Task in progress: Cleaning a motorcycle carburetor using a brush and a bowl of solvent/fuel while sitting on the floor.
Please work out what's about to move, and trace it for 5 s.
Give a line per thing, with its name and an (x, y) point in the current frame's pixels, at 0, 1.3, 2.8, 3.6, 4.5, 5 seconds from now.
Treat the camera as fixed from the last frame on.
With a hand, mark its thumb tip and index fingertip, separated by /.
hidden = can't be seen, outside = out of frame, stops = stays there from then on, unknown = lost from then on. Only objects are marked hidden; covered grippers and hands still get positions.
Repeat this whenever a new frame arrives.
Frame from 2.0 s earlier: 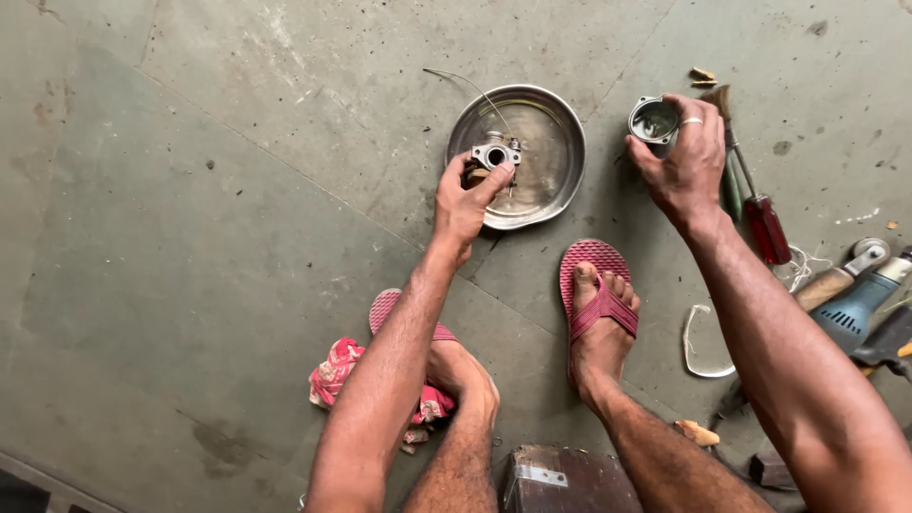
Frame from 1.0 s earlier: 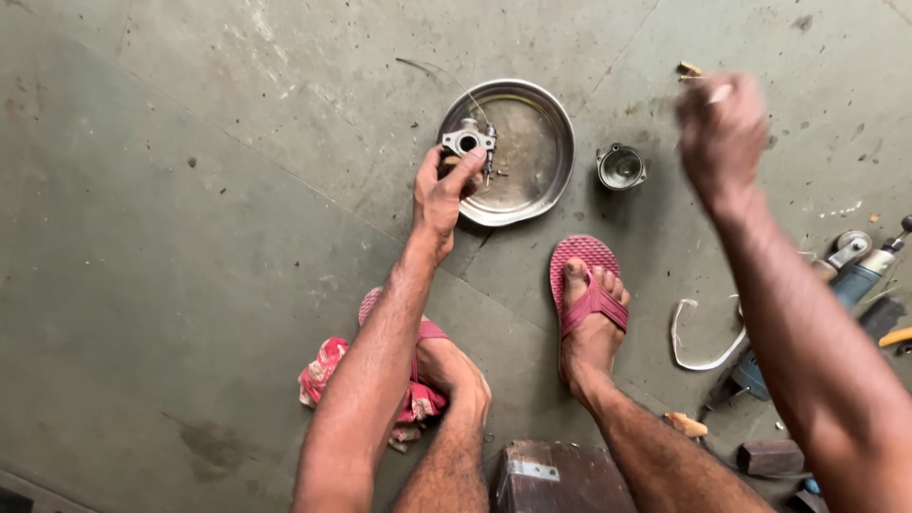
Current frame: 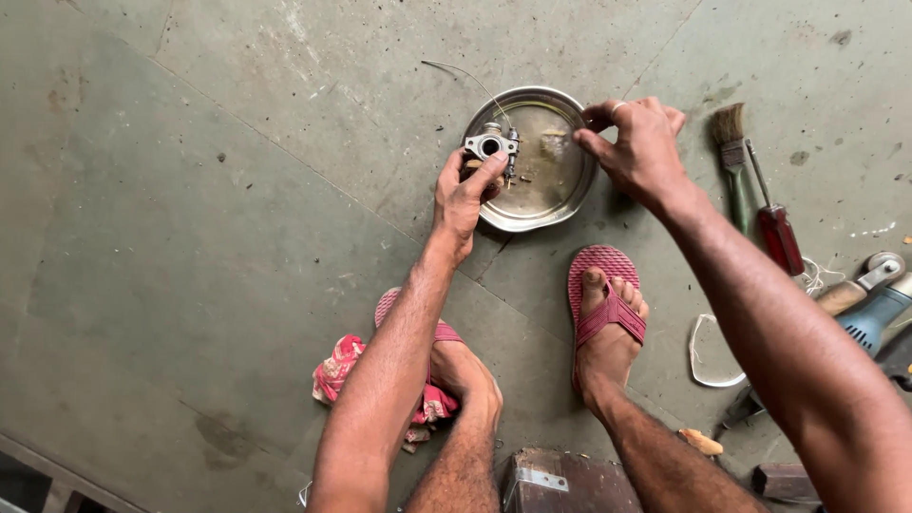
metal carburetor body with cable: (490, 150) (492, 169) stops
green-handled paintbrush: (735, 168) (735, 168) (557, 209) (575, 182) stops
pair of small brass jets: (556, 134) (522, 149) stops
left hand: (499, 157)/(493, 152) (471, 138)/(499, 146) (456, 141)/(497, 146) (465, 153)/(490, 153) (470, 143)/(492, 147) (466, 139)/(489, 145)
right hand: (575, 145)/(583, 123) (555, 198)/(546, 184) (566, 229)/(546, 211) (567, 186)/(565, 184) (562, 192)/(560, 177) (559, 193)/(558, 180)

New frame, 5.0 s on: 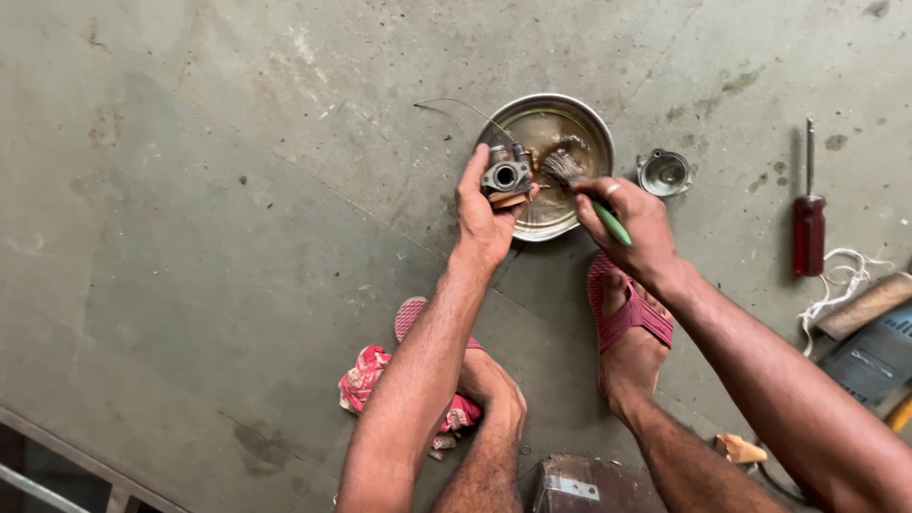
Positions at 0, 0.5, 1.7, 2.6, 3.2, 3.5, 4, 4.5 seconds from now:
metal carburetor body with cable: (506, 177) (505, 174) (506, 177) (507, 183) (516, 185) (526, 184) (517, 189) (519, 167)
green-handled paintbrush: (587, 197) (574, 202) (586, 193) (619, 157) (605, 147) (600, 169) (616, 180) (579, 180)
left hand: (484, 150)/(508, 154) (482, 149)/(506, 150) (476, 152)/(496, 154) (491, 145)/(504, 152) (506, 158)/(511, 159) (517, 164)/(515, 160) (499, 151)/(499, 151) (491, 153)/(486, 159)
right hand: (580, 198)/(580, 185) (553, 191)/(546, 186) (559, 192)/(551, 187) (578, 166)/(562, 171) (571, 154)/(562, 161) (563, 166)/(553, 169) (597, 173)/(592, 164) (552, 172)/(547, 168)

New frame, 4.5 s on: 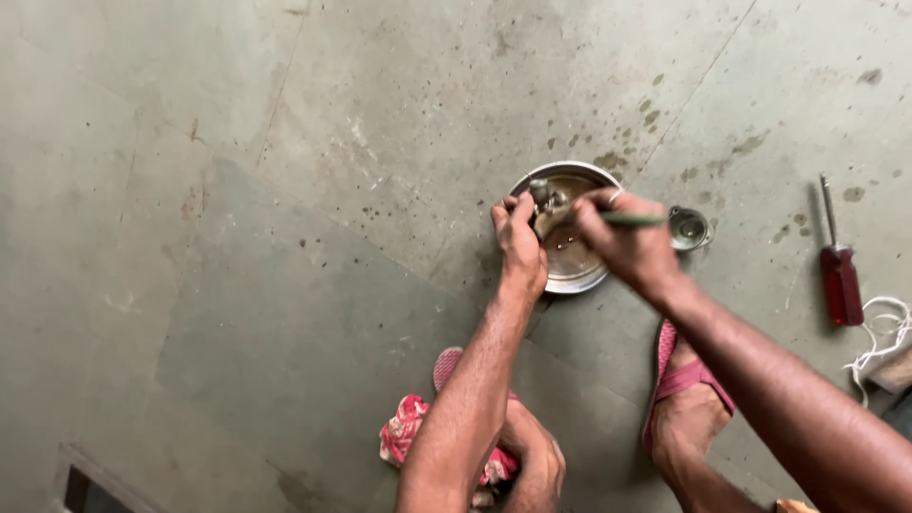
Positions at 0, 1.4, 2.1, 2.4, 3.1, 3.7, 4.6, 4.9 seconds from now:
metal carburetor body with cable: (546, 208) (535, 209) (531, 202) (537, 200) (532, 208) (532, 212) (522, 217) (525, 210)
green-handled paintbrush: (598, 217) (605, 228) (626, 210) (627, 213) (626, 220) (620, 210) (578, 216) (575, 219)
left hand: (519, 195)/(515, 201) (533, 195)/(515, 181) (524, 197)/(507, 177) (534, 195)/(515, 176) (530, 201)/(509, 184) (532, 205)/(522, 176) (523, 211)/(513, 185) (524, 210)/(514, 183)
right hand: (574, 211)/(571, 207) (593, 217)/(596, 213) (590, 204)/(578, 208) (590, 203)/(570, 216) (586, 206)/(572, 210) (592, 204)/(593, 194) (556, 216)/(556, 207) (554, 223)/(561, 217)

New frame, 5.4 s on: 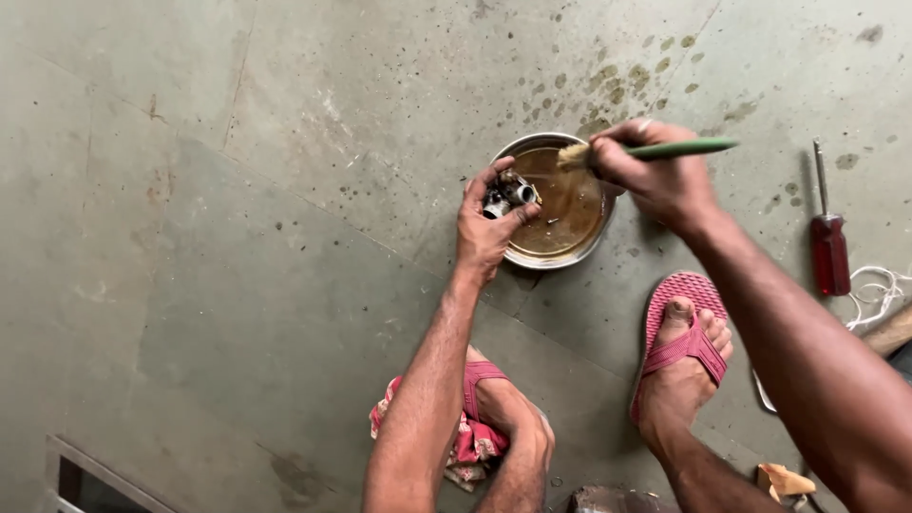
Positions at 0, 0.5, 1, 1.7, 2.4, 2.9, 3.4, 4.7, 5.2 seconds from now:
metal carburetor body with cable: (509, 197) (520, 210) (535, 213) (534, 212) (514, 206) (512, 220) (509, 213) (517, 216) (523, 210)
green-handled paintbrush: (638, 151) (565, 192) (567, 161) (570, 159) (592, 178) (563, 208) (589, 181) (620, 178) (554, 169)
left hand: (537, 208)/(508, 162) (546, 213)/(520, 175) (540, 231)/(517, 159) (539, 230)/(525, 163) (533, 224)/(502, 185) (495, 188)/(509, 192) (482, 173)/(495, 184) (493, 182)/(508, 190) (501, 185)/(507, 188)
right hand: (595, 152)/(587, 156) (537, 188)/(536, 182) (537, 177)/(537, 183) (543, 173)/(543, 188) (573, 182)/(575, 176) (537, 200)/(533, 201) (549, 195)/(544, 202) (581, 169)/(576, 166) (521, 179)/(531, 192)

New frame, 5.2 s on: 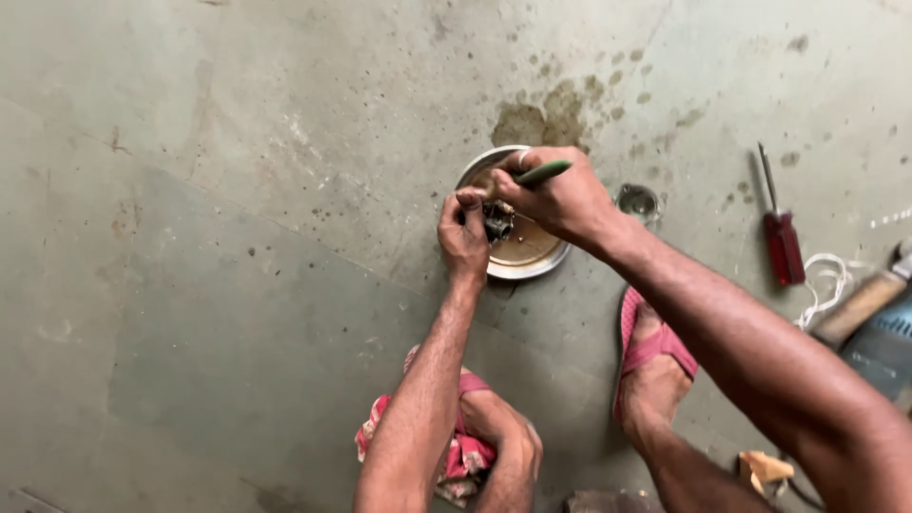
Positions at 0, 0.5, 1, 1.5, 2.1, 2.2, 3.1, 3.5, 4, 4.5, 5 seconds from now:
metal carburetor body with cable: (494, 221) (496, 225) (484, 242) (494, 248) (479, 247) (478, 241) (476, 241) (456, 227) (466, 240) (462, 238) (469, 244)
green-handled paintbrush: (520, 180) (528, 185) (517, 212) (527, 211) (538, 192) (520, 192) (509, 210) (531, 207) (533, 224) (542, 230) (524, 219)
left hand: (473, 197)/(479, 201) (466, 188)/(487, 195) (454, 190)/(484, 185) (469, 197)/(492, 182) (467, 210)/(477, 187) (463, 210)/(468, 179) (457, 199)/(456, 171) (433, 185)/(458, 186) (450, 196)/(467, 199) (428, 191)/(457, 203) (462, 204)/(471, 205)
right hand: (489, 190)/(499, 202) (497, 197)/(499, 192) (498, 197)/(492, 210) (499, 218)/(492, 209) (505, 204)/(504, 199) (493, 204)/(491, 198) (479, 221)/(471, 208) (499, 222)/(489, 201) (509, 232)/(499, 214) (534, 224)/(523, 210) (491, 220)/(486, 209)

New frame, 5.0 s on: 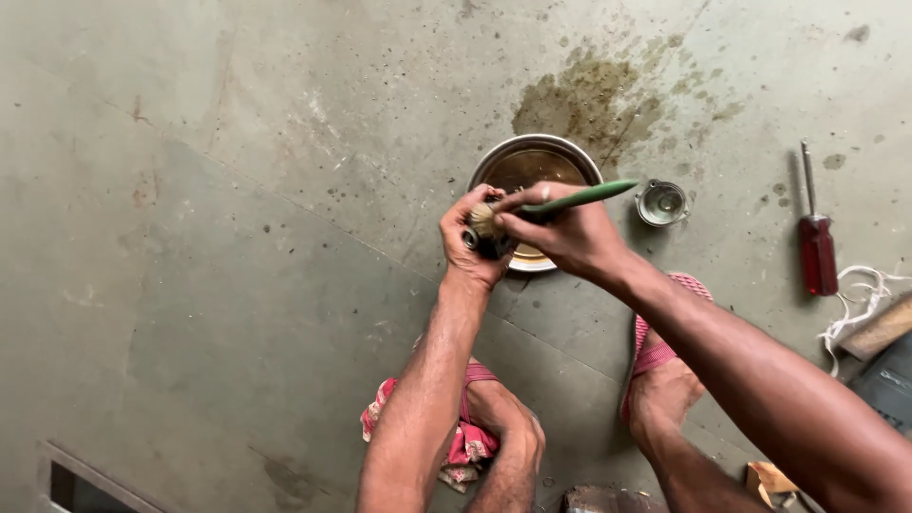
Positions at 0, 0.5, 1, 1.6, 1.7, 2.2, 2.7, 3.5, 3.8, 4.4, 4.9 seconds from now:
metal carburetor body with cable: (486, 231) (492, 227) (492, 225) (495, 213) (494, 208) (500, 216) (499, 212) (488, 235) (486, 219) (505, 219) (477, 209)
green-handled paintbrush: (546, 208) (543, 200) (564, 230) (544, 260) (558, 238) (581, 240) (614, 218) (579, 181) (561, 213) stops
left hand: (480, 189)/(489, 190) (481, 184)/(494, 188) (475, 180)/(489, 191) (467, 185)/(476, 181) (470, 186)/(479, 180) (475, 188)/(482, 180) (470, 185)/(487, 180) (458, 196)/(468, 159) (459, 194)/(481, 184) (476, 200)/(505, 195) (453, 193)/(472, 175)
right hand: (511, 208)/(506, 196) (506, 209)/(503, 193) (513, 228)/(512, 214) (507, 249)/(500, 236) (509, 240)/(506, 226) (523, 235)/(525, 228) (543, 214)/(540, 204) (539, 194)/(536, 182) (551, 215)/(541, 195) (549, 220)/(544, 201) (544, 221)/(541, 206)

